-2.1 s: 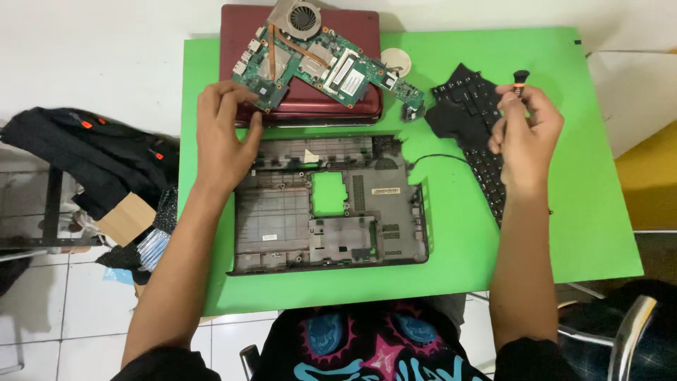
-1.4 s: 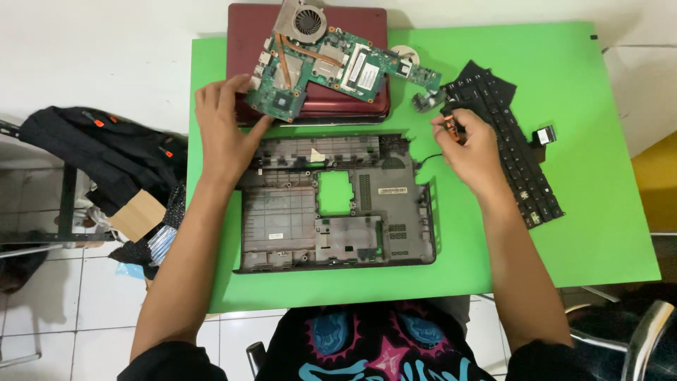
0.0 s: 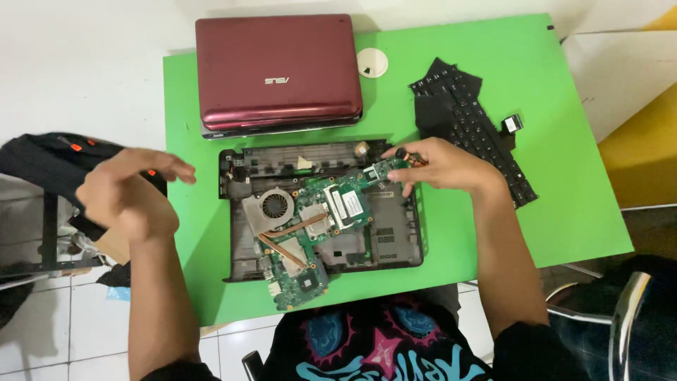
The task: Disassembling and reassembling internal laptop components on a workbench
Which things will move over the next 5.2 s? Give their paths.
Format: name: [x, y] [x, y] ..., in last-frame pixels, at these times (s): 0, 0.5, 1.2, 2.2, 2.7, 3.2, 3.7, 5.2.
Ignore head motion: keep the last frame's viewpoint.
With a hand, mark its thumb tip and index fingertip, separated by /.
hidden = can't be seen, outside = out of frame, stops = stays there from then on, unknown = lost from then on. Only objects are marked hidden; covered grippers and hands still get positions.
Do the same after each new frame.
green motherboard with cooling fan: [315, 219] [309, 222] [294, 220] [282, 211] [274, 192] [292, 184] [312, 190] [312, 190]
orange and black screwdriver: [414, 160] [417, 155] [399, 165] [411, 166] [415, 149] [415, 146] [406, 143] [274, 104]
black fabric sheet: [434, 114] [434, 114] [434, 114] [434, 114] [434, 114] [434, 114] [434, 114] [218, 124]
left hand: [127, 241]/[170, 167] [271, 234]/[261, 184] [228, 136]/[225, 130] [251, 176]/[225, 201] [242, 137]/[223, 166] [247, 150]/[229, 174] [236, 175]/[230, 177] [244, 169]/[242, 173]
right hand: [390, 177]/[384, 163] [398, 182]/[418, 173] [380, 186]/[385, 182] [395, 178]/[402, 187] [401, 161]/[396, 166] [394, 164]/[388, 153] [395, 153]/[404, 154] [245, 116]/[258, 115]

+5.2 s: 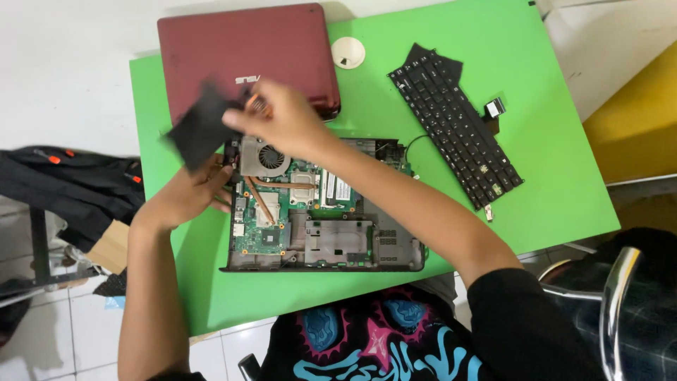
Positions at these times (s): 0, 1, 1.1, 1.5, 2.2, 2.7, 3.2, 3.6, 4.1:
green motherboard with cooling fan: [304, 188] [304, 188] [304, 188] [304, 188] [304, 188] [304, 188] [347, 161] [453, 97] [449, 95]
orange and black screwdriver: [257, 104] [488, 45] [484, 37] [335, 90] [352, 129] [368, 142] [437, 129] [542, 102] [510, 102]
black laptop bottom case: [326, 212] [326, 212] [326, 212] [326, 212] [329, 213] [331, 217] [362, 188] [442, 125] [438, 128]
black fabric sheet: [201, 127] [156, 178] [156, 178] [172, 175] [180, 189] [191, 202] stops
black fabric sheet: [438, 62] [456, 36] [456, 27] [275, 118] [222, 158] [236, 152] [232, 165] [257, 174] [257, 174]
left hand: [232, 172]/[230, 176] [252, 174]/[227, 186] [251, 172]/[227, 187] [193, 180]/[150, 166] [217, 177]/[193, 204] [235, 177]/[237, 143] [228, 181]/[210, 151] [251, 175]/[238, 148] [278, 143]/[285, 125]
right hand: [228, 117]/[242, 115] [478, 45]/[486, 39] [475, 31]/[483, 26] [307, 100]/[310, 98] [345, 148]/[360, 144] [358, 154]/[378, 156] [418, 138]/[429, 148] [518, 101]/[518, 115] [495, 99]/[506, 93]

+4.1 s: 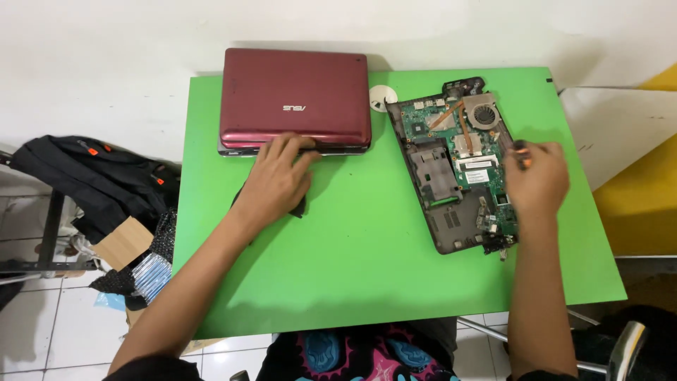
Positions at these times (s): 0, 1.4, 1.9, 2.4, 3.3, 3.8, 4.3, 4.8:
orange and black screwdriver: [524, 159] [497, 123] [405, 202] [397, 214] [465, 148] [410, 92] [200, 203] [373, 158]
maroon ASUS laptop: [295, 97] [381, 95] [321, 208] [314, 206] [312, 216] [312, 216] [312, 216] [324, 219]
black fabric sheet: [243, 206] [244, 223] [332, 146] [410, 153] [388, 151] [282, 191] [179, 230] [178, 231]
black fabric sheet: [292, 203] [279, 187] [366, 96] [452, 205] [421, 166] [371, 114] [216, 238] [214, 233]
left hand: [305, 169]/[315, 154] [279, 196]/[240, 175] [351, 120]/[351, 75] [338, 247]/[347, 167] [356, 230]/[337, 162] [362, 235]/[347, 166] [362, 196]/[355, 169] [349, 209]/[318, 160]
right hand: [509, 154]/[520, 150] [453, 116]/[458, 123] [373, 204]/[373, 203] [369, 217]/[367, 215] [438, 161]/[440, 150] [386, 117]/[383, 98] [217, 230]/[206, 203] [358, 173]/[358, 154]

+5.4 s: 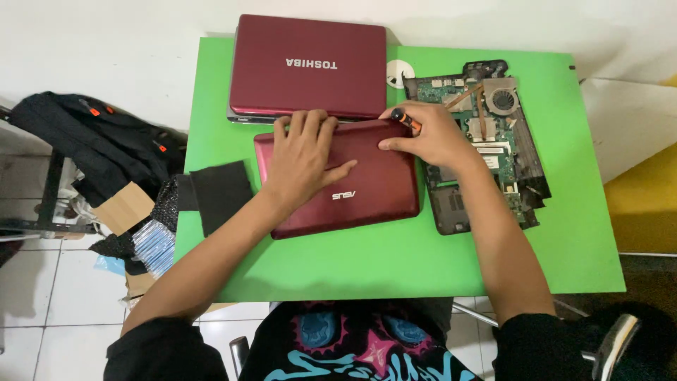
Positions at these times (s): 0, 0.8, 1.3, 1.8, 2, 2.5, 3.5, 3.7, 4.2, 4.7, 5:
orange and black screwdriver: [409, 122] [380, 168] [416, 137] [418, 117] [431, 110] [428, 28] [427, 145] [425, 143] [424, 142] [429, 144] [465, 147]
maroon ASUS laptop: [338, 178] [340, 164] [346, 167] [343, 172] [343, 175] [345, 151] [347, 143] stops
black laptop palmrest cover: hidden hidden [344, 182] [344, 182] [344, 182] [344, 182] [344, 182] [348, 184] [353, 180] [371, 142] [405, 116]
left hand: [350, 168]/[334, 125] [365, 203]/[374, 188] [387, 212]/[387, 210] [380, 201]/[387, 192] [396, 242]/[376, 223] [385, 230]/[378, 227] [410, 172]/[390, 158] [414, 162]/[389, 160] [417, 158]/[394, 162] [404, 67]/[373, 93] [389, 33]/[367, 59]
right hand: [380, 144]/[380, 116] [385, 232]/[361, 164] [400, 184]/[385, 146] [396, 161]/[381, 127] [393, 141]/[388, 128] [393, 37]/[418, 37] [419, 148]/[416, 140] [414, 170]/[419, 140] [415, 179]/[417, 143] [414, 172]/[417, 140] [495, 160]/[455, 154]

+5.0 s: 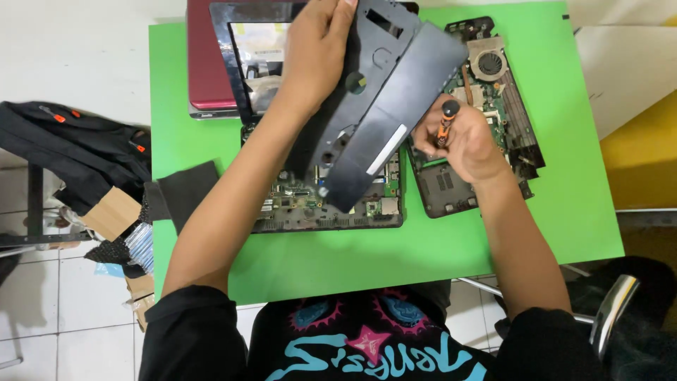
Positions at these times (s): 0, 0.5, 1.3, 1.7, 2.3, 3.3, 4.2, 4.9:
orange and black screwdriver: [445, 126] [590, 65] [531, 84] [509, 87] [408, 130] [394, 146] [391, 150] [393, 165]
black laptop palmrest cover: [368, 101] [496, 92] [471, 119] stops
left hand: outside/[328, 32] [364, 129]/[364, 133] [335, 154]/[338, 142] [319, 153]/[324, 153] [311, 171]/[315, 168] [318, 173]/[325, 171] [316, 178]/[321, 184] [318, 178]/[313, 182]
right hand: [478, 139]/[436, 133] [553, 62]/[557, 61] [511, 81]/[513, 78] [497, 86]/[497, 80] [402, 129]/[398, 123] [380, 149]/[378, 138] [377, 154]/[374, 145] [382, 172]/[380, 167]

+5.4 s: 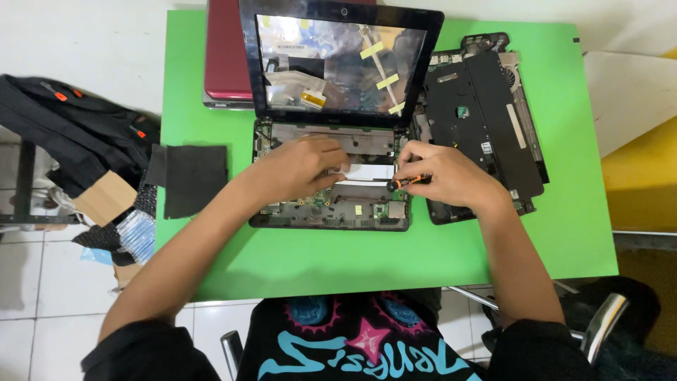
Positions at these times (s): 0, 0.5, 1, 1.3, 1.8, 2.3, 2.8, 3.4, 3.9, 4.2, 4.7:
orange and black screwdriver: [408, 181] [408, 180] [404, 178] [405, 177] [402, 175] [399, 174] [403, 176] [414, 163] [416, 155] [408, 157] [412, 162]
left hand: [341, 177]/[334, 173] [340, 162]/[337, 161] [340, 162]/[336, 165] [340, 161]/[338, 162] [340, 160]/[340, 161] [340, 159]/[339, 160] [341, 159]/[341, 159] [350, 169]/[345, 172] [374, 157]/[369, 158] stops
right hand: [407, 187]/[397, 185] [405, 187]/[397, 183] [400, 185]/[396, 182] [399, 183]/[393, 182] [400, 184]/[389, 178] [399, 181]/[386, 177] [400, 183]/[388, 179] [403, 172]/[401, 164] [392, 169]/[408, 165] [388, 173]/[401, 159] [392, 187]/[400, 161]

